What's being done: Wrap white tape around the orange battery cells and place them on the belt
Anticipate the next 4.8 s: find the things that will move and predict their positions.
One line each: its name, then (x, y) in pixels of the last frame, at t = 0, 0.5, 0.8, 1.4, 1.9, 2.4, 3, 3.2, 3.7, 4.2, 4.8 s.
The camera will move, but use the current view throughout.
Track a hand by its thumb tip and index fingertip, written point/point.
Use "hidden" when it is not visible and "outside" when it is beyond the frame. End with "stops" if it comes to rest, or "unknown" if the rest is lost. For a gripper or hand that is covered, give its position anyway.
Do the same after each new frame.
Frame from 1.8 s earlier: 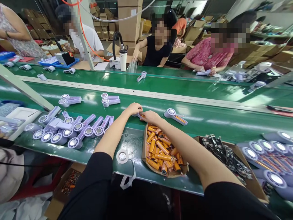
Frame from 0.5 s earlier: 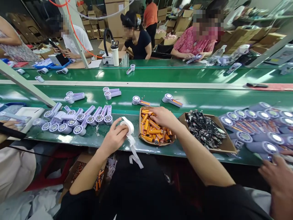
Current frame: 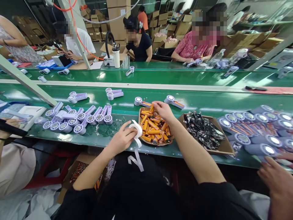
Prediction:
white tape roll: (136, 129) (138, 136) (137, 137) (141, 155) (127, 135) (127, 135) (127, 135) (127, 135) (127, 134) (124, 134) (131, 130)
lilac fan housing: (108, 116) (108, 116) (108, 116) (108, 116) (111, 114) (128, 107) (131, 104) (132, 104) (135, 100) stops
orange battery cell: (152, 109) (154, 124) (145, 132) (190, 116) (176, 120) (164, 123) (134, 106) (135, 106) (138, 106) stops
left hand: (133, 136)/(136, 134) (134, 140)/(138, 137) (135, 140)/(137, 137) (141, 154)/(140, 149) (116, 122)/(111, 118) (127, 108)/(128, 108) (133, 101)/(132, 103) (133, 101)/(132, 102) (125, 136)/(126, 133) (122, 136)/(124, 133) (126, 133)/(131, 131)
right hand: (152, 105)/(150, 104) (153, 126)/(158, 122) (148, 136)/(148, 133) (179, 120)/(179, 117) unknown

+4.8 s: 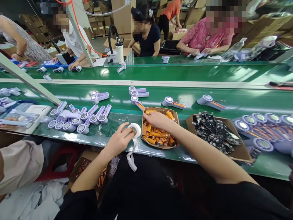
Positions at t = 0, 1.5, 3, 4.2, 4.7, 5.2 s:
white tape roll: (134, 131) (134, 148) (125, 134) (125, 133) (123, 130) (134, 134)
lilac fan housing: (139, 94) (139, 94) (128, 115) (137, 94) (145, 96) (145, 96)
orange battery cell: (148, 114) (200, 112) (135, 109) hidden (145, 101) (145, 101)
left hand: (129, 136)/(133, 133) (136, 150)/(136, 146) (127, 117)/(127, 117) (123, 140)/(124, 135) (120, 132)/(121, 132) (128, 137)/(133, 135)
right hand: (150, 119)/(145, 117) (187, 117)/(190, 113) (134, 112)/(135, 106) (136, 102)/(139, 99) (140, 170)/(147, 175) (151, 124)/(148, 125)

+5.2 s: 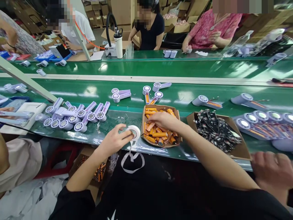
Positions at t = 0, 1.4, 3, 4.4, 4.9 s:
white tape roll: (133, 133) (141, 135) hidden (122, 129) (122, 129)
lilac fan housing: (161, 86) (161, 86) (187, 78) (128, 113) (128, 112)
orange battery cell: (150, 125) (159, 131) (155, 128) (131, 115) hidden
left hand: (127, 136)/(132, 134) (143, 143)/(143, 140) (192, 82)/(184, 80) (129, 106)/(130, 108) (130, 109)/(131, 110)
right hand: (152, 122)/(148, 123) (156, 128)/(161, 122) (150, 138)/(158, 126) (130, 117)/(130, 113) (130, 116)/(132, 113)

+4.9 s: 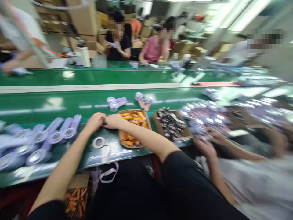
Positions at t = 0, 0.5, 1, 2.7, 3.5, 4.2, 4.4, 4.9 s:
white tape roll: (98, 142) (98, 142) (98, 142) (94, 146) (120, 144) (124, 148) (126, 151) (126, 147)
lilac fan housing: (103, 122) (107, 118) (106, 119) (128, 103) stops
orange battery cell: hidden hidden hidden hidden (126, 122) (138, 134) (135, 138) (133, 142)
left hand: (105, 118)/(106, 119) (106, 116)/(106, 117) (106, 115)/(107, 116) (92, 150)/(96, 146) (115, 152)/(119, 148) (121, 154)/(124, 150) (124, 156)/(125, 152) (124, 153)/(121, 153)
right hand: (105, 125)/(108, 122) (109, 121)/(109, 120) (107, 123)/(108, 121) (122, 171)/(122, 170) (127, 127)/(126, 124) (140, 138)/(140, 129) (134, 141)/(138, 134) (136, 148)/(131, 140)

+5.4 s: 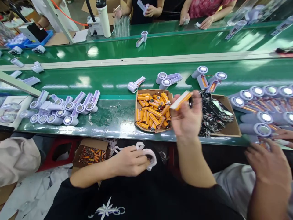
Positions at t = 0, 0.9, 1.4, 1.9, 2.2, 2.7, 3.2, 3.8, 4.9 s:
white tape roll: (148, 158) (111, 123) (111, 123) (111, 123) (111, 123) (111, 123) (111, 123) (111, 123) (122, 129)
lilac fan housing: (167, 77) (182, 71) (117, 92) (111, 98) (109, 98) (123, 80) (126, 84) (125, 80) (148, 80)
lilac fan housing: (170, 81) (182, 76) (118, 99) (118, 109) (117, 107) (109, 101) stops
orange battery cell: (181, 100) (199, 156) (184, 144) (167, 131) (165, 129) (157, 99) (130, 83) (131, 83) (154, 82)
left hand: (141, 150)/(140, 147) (178, 87)/(178, 80) (115, 108)/(115, 103) (115, 112)/(113, 112) (113, 112)/(113, 112) (120, 85)/(123, 87) (128, 82)/(128, 83) unknown
right hand: (174, 106)/(183, 96) (214, 150)/(190, 152) unknown

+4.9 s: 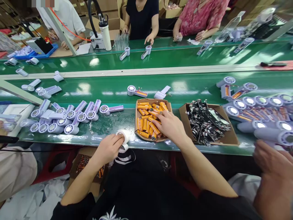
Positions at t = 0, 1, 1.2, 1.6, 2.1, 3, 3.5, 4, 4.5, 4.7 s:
white tape roll: (122, 137) (141, 143) (145, 142) (113, 128) (111, 130) stops
lilac fan housing: (110, 109) (110, 109) (110, 109) (110, 109) (111, 109) (122, 94) (125, 94) (127, 93) (129, 94) (129, 94)
orange battery cell: (154, 128) (148, 137) (161, 134) (188, 123) (200, 151) (132, 92) (129, 96) (131, 94) (133, 95) (134, 96)
left hand: (119, 142)/(123, 138) (136, 146)/(134, 147) (146, 150)/(146, 146) (115, 136)/(116, 131) (110, 113)/(109, 111) (123, 92)/(123, 93) (128, 90)/(126, 91) (131, 90)/(128, 92) (127, 92)/(126, 88) (116, 125)/(115, 121)
right hand: (152, 120)/(155, 119) (147, 147)/(143, 135) (154, 134)/(158, 128) (189, 125)/(199, 115) (202, 151)/(204, 145) (131, 96)/(131, 90) (126, 99)/(127, 96) (128, 97)/(129, 95) (132, 97)/(130, 95) (133, 97)/(132, 96)

